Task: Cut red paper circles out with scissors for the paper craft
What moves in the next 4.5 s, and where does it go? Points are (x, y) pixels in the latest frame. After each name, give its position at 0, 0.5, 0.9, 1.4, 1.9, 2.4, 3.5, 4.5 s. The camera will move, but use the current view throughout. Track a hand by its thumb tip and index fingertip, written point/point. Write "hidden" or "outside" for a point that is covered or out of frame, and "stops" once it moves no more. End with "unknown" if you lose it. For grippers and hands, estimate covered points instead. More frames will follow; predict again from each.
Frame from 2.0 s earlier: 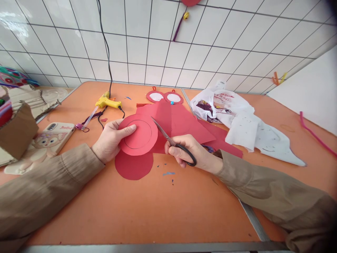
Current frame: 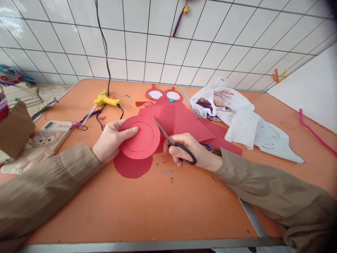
red paper sheet offcut: (173, 121) (173, 121) (172, 121) (172, 121) (172, 122) (170, 122) (166, 125) (160, 137)
left hand: (140, 128)/(141, 127) (141, 128)/(141, 127) (141, 128)/(141, 127) (140, 128)/(142, 126) (140, 128)/(141, 126) (137, 124)/(140, 124) (134, 121)/(137, 125) (133, 121)/(135, 126)

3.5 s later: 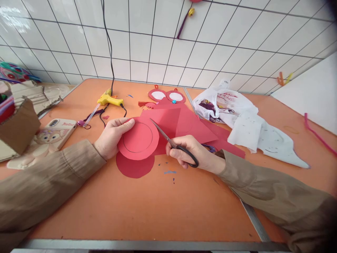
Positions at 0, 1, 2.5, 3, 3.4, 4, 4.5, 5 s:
red paper circle with drawn ring: (138, 138) (137, 139) (138, 145) (138, 145) (137, 145) (134, 145) (132, 145) (132, 150)
red paper sheet offcut: (170, 125) (163, 137) (165, 148) (164, 150) (164, 151) (161, 154) (157, 158) (157, 162)
left hand: (137, 121)/(141, 124) (136, 120)/(138, 126) (142, 126)/(143, 131) (141, 126)/(142, 132) (141, 125)/(142, 132) (139, 125)/(141, 131) (138, 127)/(142, 131) (141, 131)/(145, 137)
right hand: (165, 154)/(173, 156) (165, 153)/(174, 157) (170, 157)/(172, 158) (168, 158)/(172, 158) (168, 158)/(172, 158) (166, 159)/(172, 159) (166, 158)/(173, 160) (171, 162)/(173, 162)

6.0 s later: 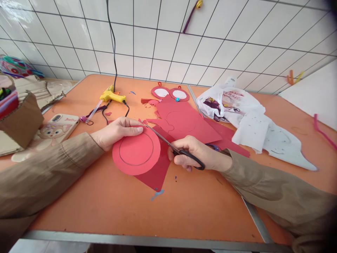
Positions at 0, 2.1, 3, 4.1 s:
black-handled scissors: (176, 150) (199, 108) (202, 99) (202, 79)
red paper circle with drawn ring: (136, 149) hidden (170, 93) (164, 89)
red paper sheet offcut: (160, 165) (178, 133) stops
right hand: (170, 162)/(176, 162) (200, 111)/(194, 114) (207, 112)/(189, 114) (179, 85)/(184, 92)

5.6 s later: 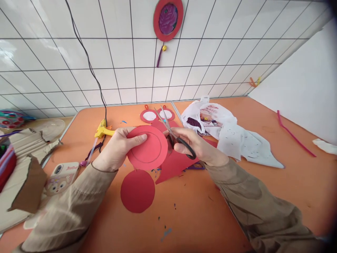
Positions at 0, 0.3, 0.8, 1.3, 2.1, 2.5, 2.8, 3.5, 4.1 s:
black-handled scissors: (173, 134) (173, 135) (171, 140) (169, 142) stops
red paper circle with drawn ring: (147, 148) (148, 149) (148, 150) (148, 152) (148, 153) stops
left hand: (150, 135)/(152, 134) (151, 136)/(154, 138) (151, 136)/(152, 140) (151, 138)/(153, 144) stops
right hand: (170, 147)/(162, 140) (170, 142)/(164, 140) (178, 154)/(170, 156) (177, 156)/(176, 158) (178, 158)/(178, 158) (175, 159)/(174, 159) (174, 159)/(170, 158) (174, 159)/(168, 158) (174, 159)/(167, 158)

